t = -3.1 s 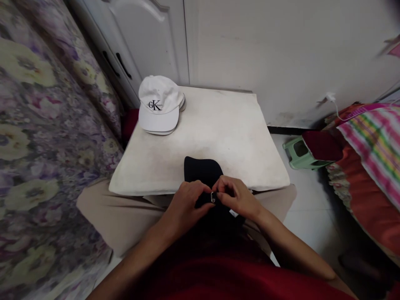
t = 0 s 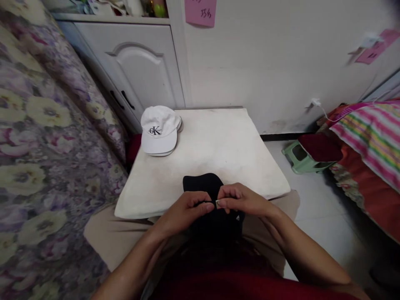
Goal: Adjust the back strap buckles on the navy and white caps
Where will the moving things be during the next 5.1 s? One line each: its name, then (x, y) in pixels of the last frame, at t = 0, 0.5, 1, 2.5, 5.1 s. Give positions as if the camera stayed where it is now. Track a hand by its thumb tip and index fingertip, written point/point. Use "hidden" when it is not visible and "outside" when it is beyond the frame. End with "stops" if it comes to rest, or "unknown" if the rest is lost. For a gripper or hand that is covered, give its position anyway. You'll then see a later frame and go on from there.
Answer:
navy baseball cap: (214, 213) (214, 211) (216, 213) (204, 187) (201, 186)
left hand: (215, 204)/(208, 214) (209, 189)/(202, 200) (199, 168)/(201, 173) (175, 162)/(189, 157) unknown
right hand: (217, 204)/(221, 208) (223, 184)/(227, 190) (236, 172)/(232, 177) (237, 174)/(229, 175) (230, 202)/(222, 192)

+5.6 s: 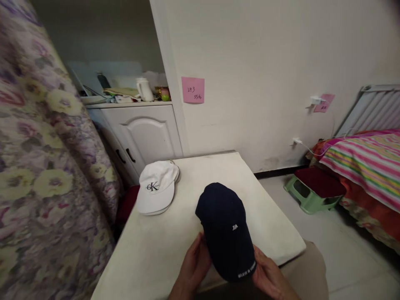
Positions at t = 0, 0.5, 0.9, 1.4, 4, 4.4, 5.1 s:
navy baseball cap: (225, 228) (221, 240) (222, 240) (219, 237) hidden hidden (233, 164)
right hand: (253, 252)/(244, 239) (251, 261)/(244, 248) (252, 265)/(246, 253) (245, 275)/(242, 263) unknown

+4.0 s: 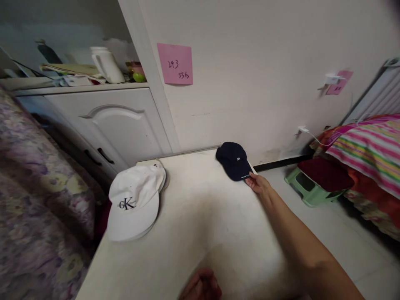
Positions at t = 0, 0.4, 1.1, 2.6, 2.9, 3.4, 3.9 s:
white cap with CK logo: (134, 200) (134, 200) (134, 200) (133, 194) (122, 181) (200, 231) outside

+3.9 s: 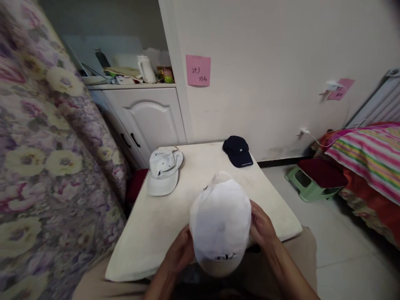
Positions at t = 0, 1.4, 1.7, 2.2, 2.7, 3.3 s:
white cap with CK logo: (220, 223) (228, 280) (227, 280) (226, 267) stops
left hand: (190, 233)/(198, 226) (197, 238)/(203, 235) (196, 235)/(197, 234) (200, 226)/(199, 227) stops
right hand: (248, 203)/(240, 201) (258, 234)/(249, 225) (260, 234)/(251, 225) (262, 230)/(257, 221) (264, 232)/(256, 227) (262, 228)/(253, 223)

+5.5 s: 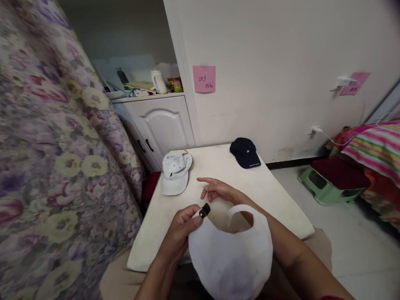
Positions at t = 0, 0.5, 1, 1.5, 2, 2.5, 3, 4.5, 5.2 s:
white cap with CK logo: (231, 256) (231, 256) (231, 256) (233, 255) (234, 259) (238, 261) (249, 299) (240, 263) (237, 288)
left hand: (202, 218)/(202, 222) (203, 218)/(203, 221) (203, 217)/(203, 220) (204, 216)/(203, 218) (204, 219)/(202, 222) (210, 222)/(208, 224) (224, 253)/(219, 259) (224, 218)/(223, 221) (233, 254)/(229, 256)

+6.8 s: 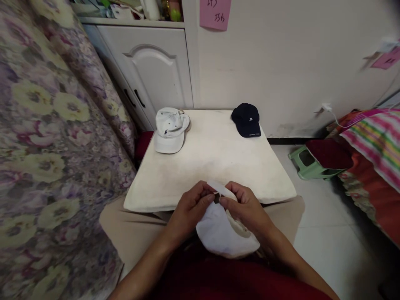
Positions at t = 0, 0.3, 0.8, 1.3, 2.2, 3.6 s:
left hand: (215, 196)/(218, 197) (221, 206)/(222, 200) (220, 206)/(220, 200) (215, 204)/(213, 196) (213, 203)/(211, 195) (218, 205)/(218, 197)
right hand: (219, 200)/(223, 201) (221, 200)/(224, 201) (223, 196)/(225, 204) (229, 190)/(230, 198) (226, 193)/(235, 200) (226, 197)/(231, 202)

